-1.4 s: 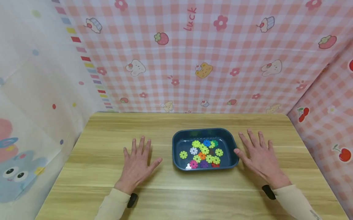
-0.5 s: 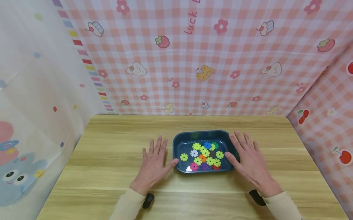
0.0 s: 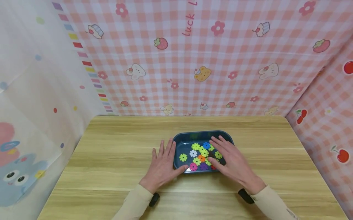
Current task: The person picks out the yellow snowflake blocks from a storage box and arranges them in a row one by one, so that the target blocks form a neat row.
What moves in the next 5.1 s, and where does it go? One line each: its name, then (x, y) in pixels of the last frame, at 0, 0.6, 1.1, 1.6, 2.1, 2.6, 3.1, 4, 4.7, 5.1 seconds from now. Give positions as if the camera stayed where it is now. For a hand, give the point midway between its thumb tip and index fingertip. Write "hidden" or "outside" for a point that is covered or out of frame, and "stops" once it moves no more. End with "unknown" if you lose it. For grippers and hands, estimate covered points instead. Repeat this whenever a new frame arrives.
yellow snowflake block: (196, 161) (196, 161) (196, 161) (196, 160) (199, 156) (202, 159) (194, 171) (183, 188) (179, 195) (179, 196)
right hand: (206, 149) (197, 154) (193, 158) (192, 160) (196, 156) (199, 159) (191, 170) (181, 187) (177, 192) (177, 193)

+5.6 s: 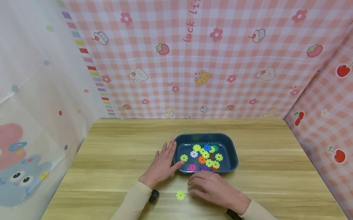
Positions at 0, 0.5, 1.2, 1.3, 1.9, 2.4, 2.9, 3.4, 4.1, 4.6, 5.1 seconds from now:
yellow snowflake block: (206, 155) (206, 155) (206, 155) (206, 155) (206, 155) (206, 155) (207, 156) (209, 154) (206, 167) (199, 180) (194, 190)
right hand: (188, 185) (206, 164) (206, 156) (205, 155) (202, 154) (202, 154) (203, 154) (206, 151) (204, 162) (197, 174) (192, 183)

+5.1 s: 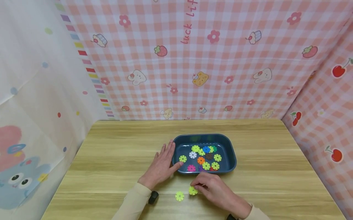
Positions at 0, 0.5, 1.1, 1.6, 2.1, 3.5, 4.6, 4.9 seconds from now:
right hand: (191, 183) (189, 186) (188, 184) (189, 187) (194, 180) (202, 162) (199, 162) (198, 160)

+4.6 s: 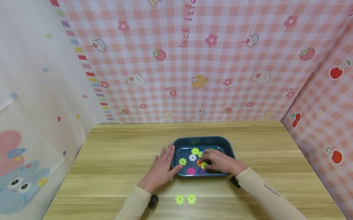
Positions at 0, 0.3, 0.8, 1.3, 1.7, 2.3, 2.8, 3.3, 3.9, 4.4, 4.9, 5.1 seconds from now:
yellow snowflake block: (204, 165) (202, 163) (202, 164) (202, 163) (204, 159) (208, 161) (209, 169) (208, 177) (206, 188) (204, 194) stops
right hand: (199, 164) (198, 162) (198, 163) (198, 162) (201, 159) (205, 161) (205, 168) (204, 177) (203, 186) (200, 192) stops

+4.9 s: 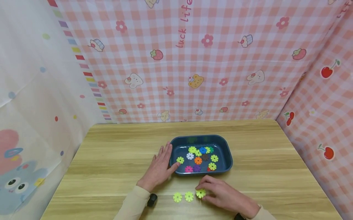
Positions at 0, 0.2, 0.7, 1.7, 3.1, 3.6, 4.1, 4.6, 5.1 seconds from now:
right hand: (197, 191) (196, 191) (196, 192) (196, 193) (208, 156) (207, 149) (195, 140) (189, 145) (189, 149)

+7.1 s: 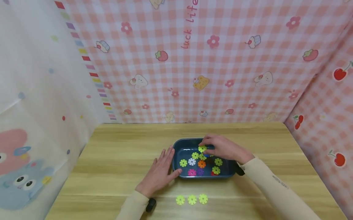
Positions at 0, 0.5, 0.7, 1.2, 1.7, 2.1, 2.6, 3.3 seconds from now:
yellow snowflake block: (202, 149) (209, 156) (214, 162) (217, 181) (215, 192) (215, 196) stops
right hand: (199, 149) (206, 157) (210, 162) (214, 180) (211, 190) (210, 193) stops

